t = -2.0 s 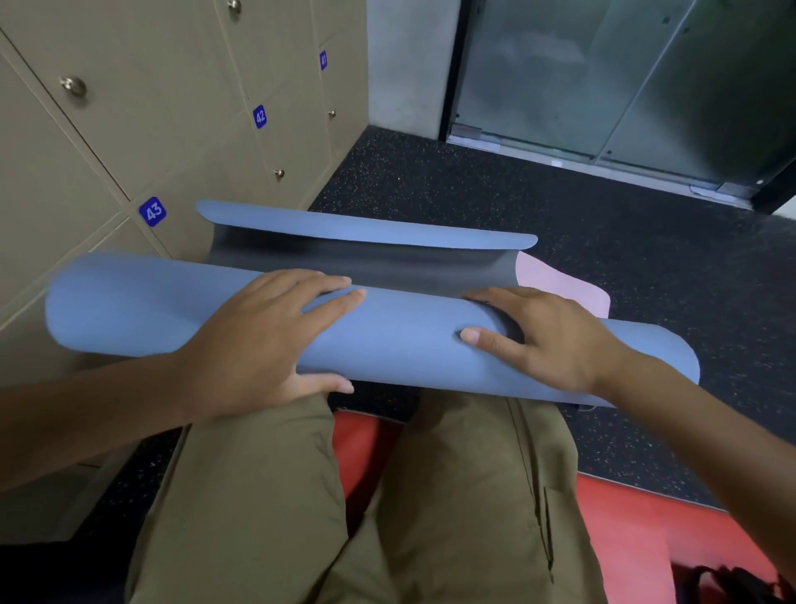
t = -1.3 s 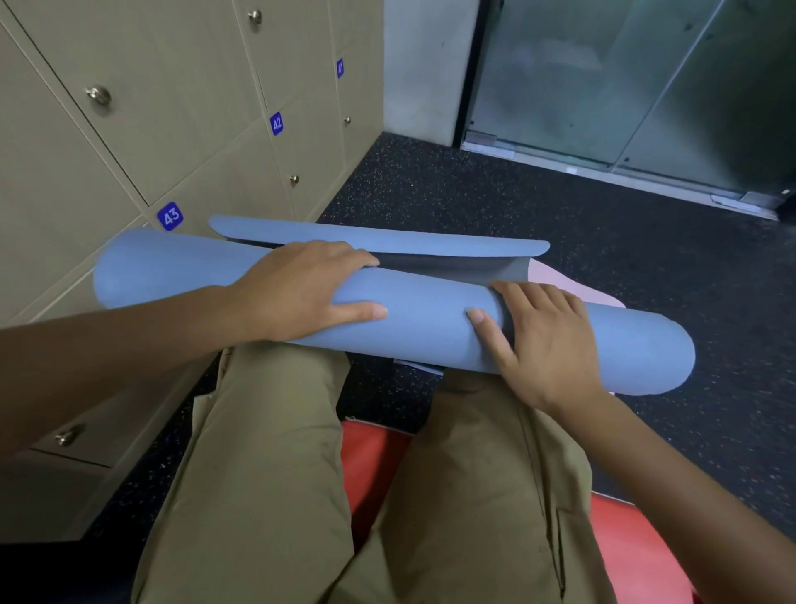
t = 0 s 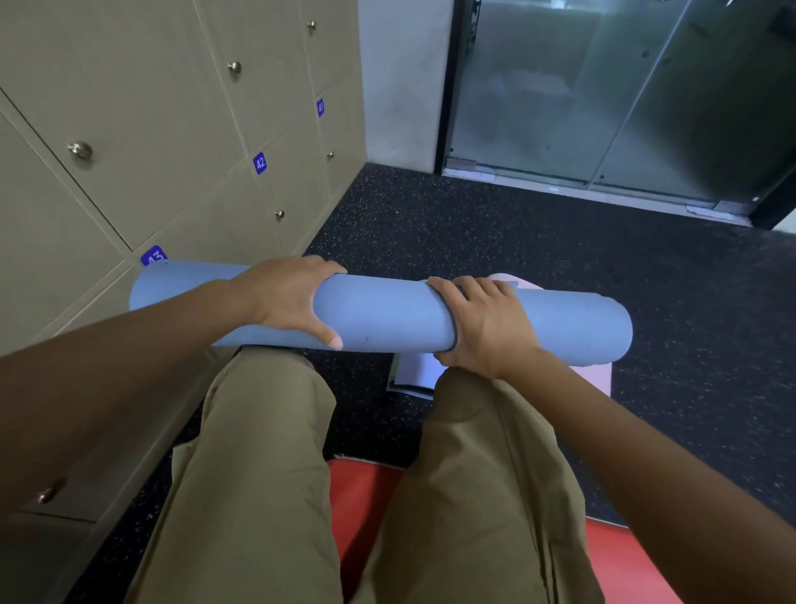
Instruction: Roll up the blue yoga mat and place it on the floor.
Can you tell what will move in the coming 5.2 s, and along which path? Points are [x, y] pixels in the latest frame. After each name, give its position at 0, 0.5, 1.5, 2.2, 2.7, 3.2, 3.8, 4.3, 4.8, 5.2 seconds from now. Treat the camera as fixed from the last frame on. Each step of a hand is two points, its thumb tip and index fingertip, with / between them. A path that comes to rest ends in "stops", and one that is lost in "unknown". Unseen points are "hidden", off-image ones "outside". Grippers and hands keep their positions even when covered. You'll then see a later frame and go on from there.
blue yoga mat with grey underside: [383, 314] [382, 315] [397, 268] [369, 563] [348, 540] [342, 484] [331, 462] [328, 418] [340, 410] [333, 427]
left hand: [340, 348]/[347, 278] [321, 364]/[338, 272] [285, 319]/[312, 155] outside/[287, 471] outside/[317, 467] [250, 503]/[301, 410] [245, 408]/[300, 353] [283, 323]/[275, 335] [266, 316]/[280, 323] [206, 355]/[206, 323]
right hand: [440, 351]/[437, 284] [437, 340]/[428, 283] [534, 325]/[535, 171] outside/[487, 482] outside/[412, 485] [381, 559]/[394, 418] [385, 509]/[371, 417] [334, 463]/[367, 375] [322, 447]/[354, 364] [330, 495]/[347, 404]

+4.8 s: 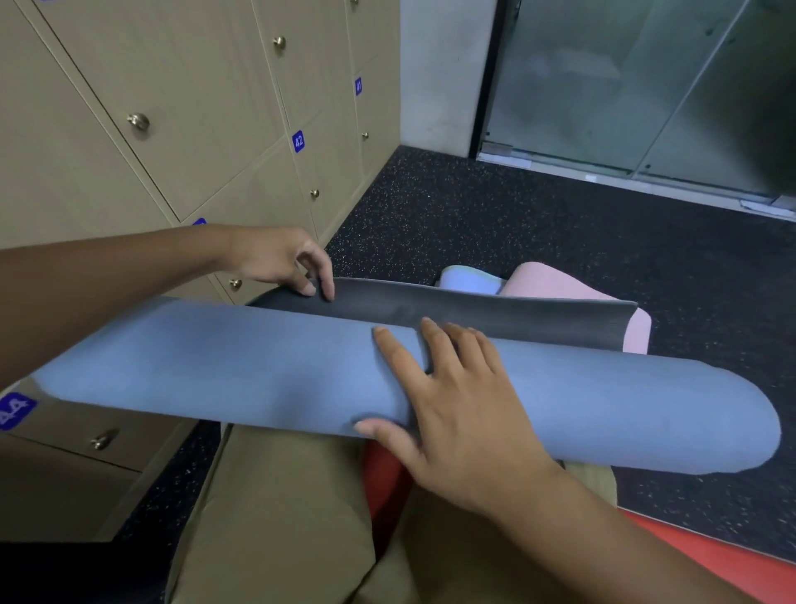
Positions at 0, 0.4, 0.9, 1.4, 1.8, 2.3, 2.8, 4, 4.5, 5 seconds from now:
blue yoga mat with grey underside: [379, 380] [372, 395] [372, 371] [372, 342] [398, 321] [415, 300] [421, 225] [338, 263] [327, 271] [332, 303]
left hand: [310, 287]/[322, 294] [252, 321]/[253, 290] [243, 293]/[241, 306] [288, 301]/[288, 298] [358, 366]/[367, 277] [375, 340]/[372, 269] [403, 266]/[385, 197] [331, 206]/[316, 184] [330, 174]/[322, 164] [374, 244]/[363, 208]
right hand: [368, 410]/[398, 335] [372, 456]/[390, 372] [369, 393]/[396, 337] [388, 316]/[415, 315] [399, 263]/[418, 282] [475, 278]/[490, 268] [574, 188]/[545, 229] [324, 287]/[372, 238] [319, 290]/[367, 238] [320, 291]/[361, 244]

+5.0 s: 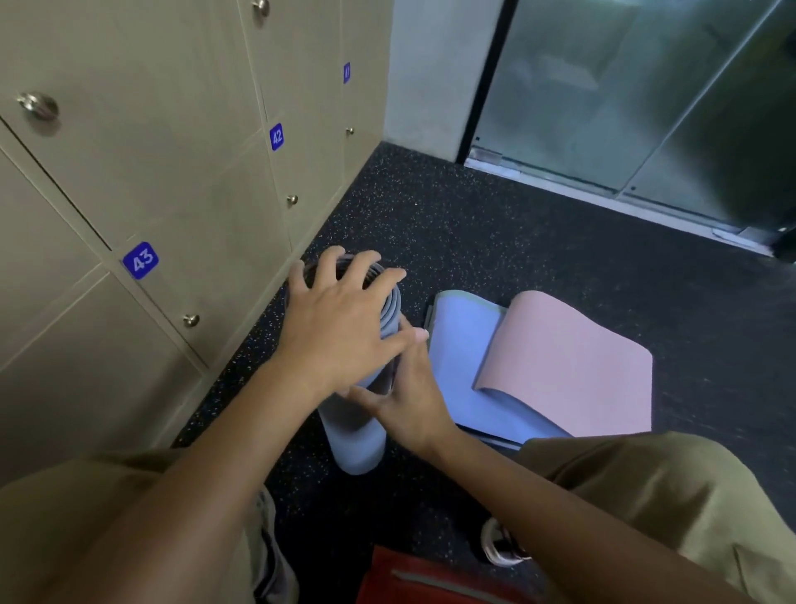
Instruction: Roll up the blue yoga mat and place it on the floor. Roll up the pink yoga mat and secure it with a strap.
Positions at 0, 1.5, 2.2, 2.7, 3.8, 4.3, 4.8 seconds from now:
blue yoga mat with grey underside: [354, 405] [334, 403] [87, 411] outside outside outside outside
left hand: [425, 329]/[400, 266] [381, 374]/[368, 288] [40, 405]/outside outside outside outside outside
right hand: [335, 382]/[388, 308] [464, 374]/[465, 343] [426, 396]/[421, 361] [383, 438]/[369, 398] [381, 467]/[358, 433] [387, 468]/[363, 427] [397, 459]/[375, 420]

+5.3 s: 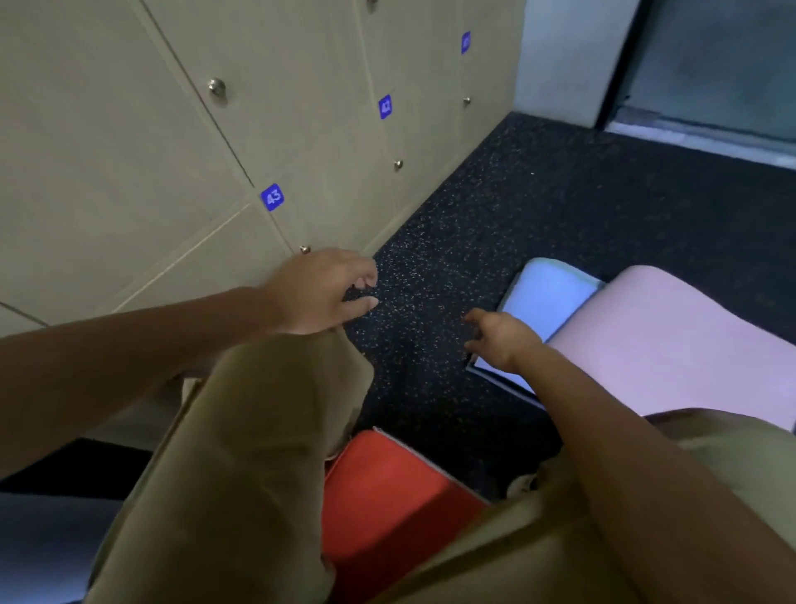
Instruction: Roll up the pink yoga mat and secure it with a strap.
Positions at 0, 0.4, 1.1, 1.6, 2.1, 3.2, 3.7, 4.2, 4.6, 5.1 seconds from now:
pink yoga mat with green underside: [678, 355] [678, 355] [671, 351] [681, 345] [770, 348] [488, 275] [443, 161] [441, 235] [427, 343] [334, 395]
left hand: [374, 297]/[370, 285] [450, 312]/[445, 304] [484, 304]/[479, 301] [498, 299]/[492, 296] [509, 292]/[502, 286] [447, 229]/[447, 241] [424, 178]/[432, 174] [362, 240]/[355, 212] [343, 355]/[349, 362] [262, 488]/[269, 494]
right hand: [467, 342]/[468, 316] [514, 341]/[516, 323] [565, 364]/[569, 337] [602, 350]/[597, 335] [735, 284]/[733, 265] [489, 183]/[505, 153] [470, 251]/[472, 228] [511, 311]/[460, 258] [495, 427]/[476, 385] [452, 582]/[465, 557]

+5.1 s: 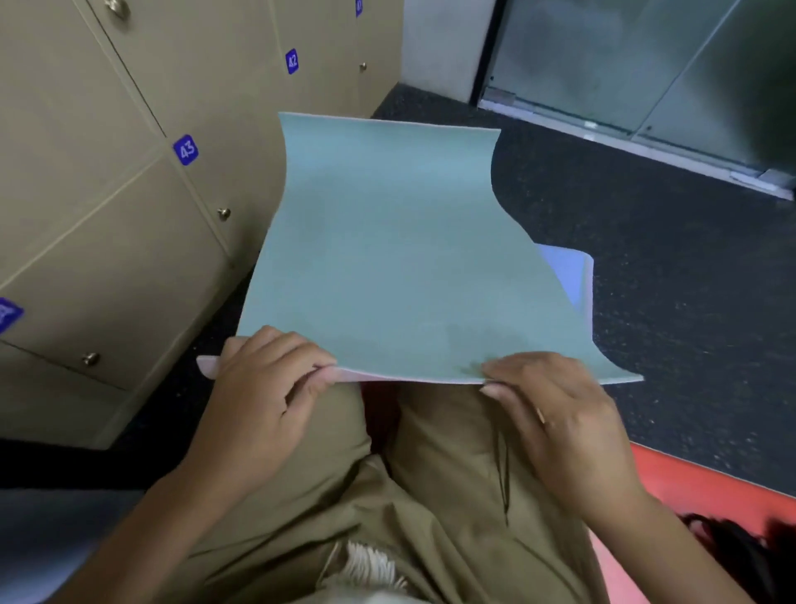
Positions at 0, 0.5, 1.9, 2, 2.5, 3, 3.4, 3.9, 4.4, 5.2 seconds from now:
pink yoga mat with green underside: [398, 268] [393, 307] [389, 289] [388, 290] [397, 289] [397, 279] [394, 270] [392, 266] [396, 263] [385, 249]
left hand: [333, 363]/[329, 376] [323, 418]/[300, 438] [360, 411]/[321, 402] [362, 415]/[317, 406] [361, 406]/[315, 404] [373, 383]/[312, 369] [371, 377]/[320, 365] [372, 396]/[333, 368] [372, 365]/[341, 362] [374, 357]/[351, 335]
right hand: [495, 377]/[493, 370] [475, 431]/[474, 444] [442, 428]/[470, 399] [437, 432]/[471, 400] [434, 417]/[485, 422] [432, 396]/[497, 399] [429, 383]/[486, 386] [431, 358]/[456, 358] [448, 343]/[472, 360] [430, 323]/[451, 330]

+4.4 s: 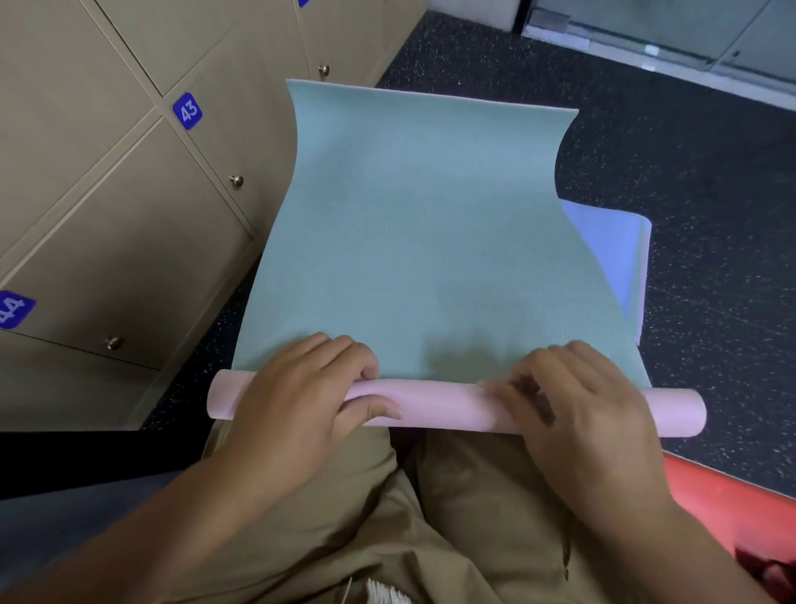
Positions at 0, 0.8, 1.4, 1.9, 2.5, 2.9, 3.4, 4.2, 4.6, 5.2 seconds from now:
pink yoga mat with green underside: [433, 268] [418, 249] [443, 198] [422, 192] [397, 179] [360, 167] [362, 168] [360, 165] [362, 170] [369, 180]
left hand: [403, 399]/[366, 387] [405, 387]/[377, 353] [419, 316]/[392, 309] [444, 360]/[393, 313] [402, 288]/[370, 289] [344, 246]/[326, 261] [347, 217]/[323, 248] [362, 187]/[325, 227] [351, 196]/[340, 190] [356, 172]/[342, 193]
right hand: [497, 372]/[527, 393] [475, 350]/[500, 351] [496, 292]/[524, 313] [480, 276]/[505, 285] [434, 279]/[473, 269] [393, 226]/[434, 228] [443, 221]/[451, 235] [438, 187]/[453, 202] [426, 168]/[449, 194] [426, 168]/[444, 187]

